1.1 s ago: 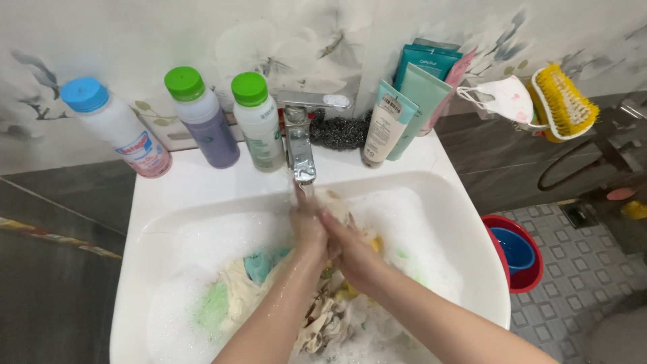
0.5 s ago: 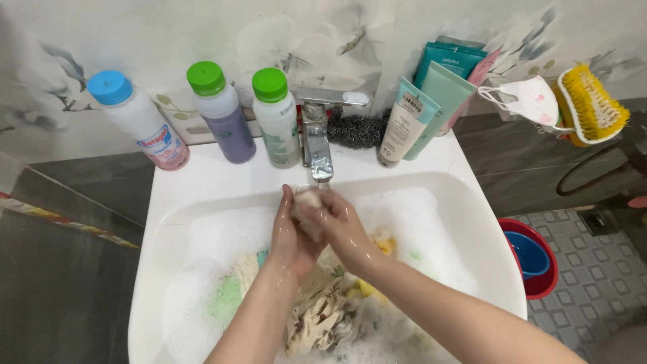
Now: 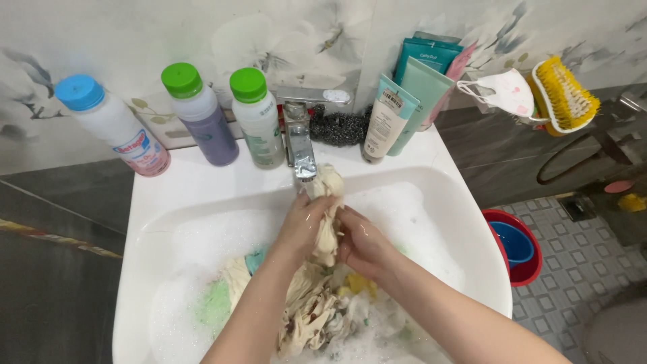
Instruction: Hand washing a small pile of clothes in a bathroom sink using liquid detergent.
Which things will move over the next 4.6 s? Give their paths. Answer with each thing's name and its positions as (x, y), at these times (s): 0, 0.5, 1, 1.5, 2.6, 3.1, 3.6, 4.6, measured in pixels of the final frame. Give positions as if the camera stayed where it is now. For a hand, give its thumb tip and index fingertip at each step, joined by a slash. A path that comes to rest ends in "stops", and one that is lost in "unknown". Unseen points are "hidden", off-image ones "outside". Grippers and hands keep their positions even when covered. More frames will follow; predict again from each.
small cream patterned garment: (327, 212) (330, 208) (327, 213) (300, 196) (333, 208) (309, 206) (318, 196) (313, 214)
left hand: (326, 196)/(334, 200) (295, 182)/(320, 187) (291, 174)/(304, 167) (257, 176)/(263, 173) (294, 178)/(320, 182) (313, 196)/(297, 196) (341, 234)/(329, 195) (295, 179)/(293, 172)
right hand: (343, 203)/(323, 203) (351, 170)/(331, 169) (367, 194)/(355, 199) (353, 174)/(337, 176) (317, 226)/(336, 193) (308, 198)/(304, 198) (286, 203)/(301, 188) (335, 212)/(324, 209)

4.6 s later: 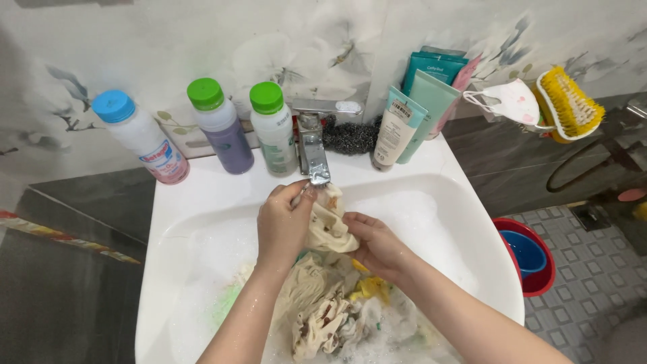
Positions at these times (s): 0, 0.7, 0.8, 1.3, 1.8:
small cream patterned garment: (328, 222) (316, 205) (317, 215) (340, 219) (324, 207)
left hand: (312, 188)/(309, 182) (285, 179)/(296, 168) (271, 187)/(275, 177) (310, 184)/(327, 189) (336, 233)/(322, 201)
right hand: (348, 221)/(338, 218) (328, 200)/(310, 198) (341, 189)/(326, 188) (342, 212)/(361, 195) (319, 188)/(319, 191)

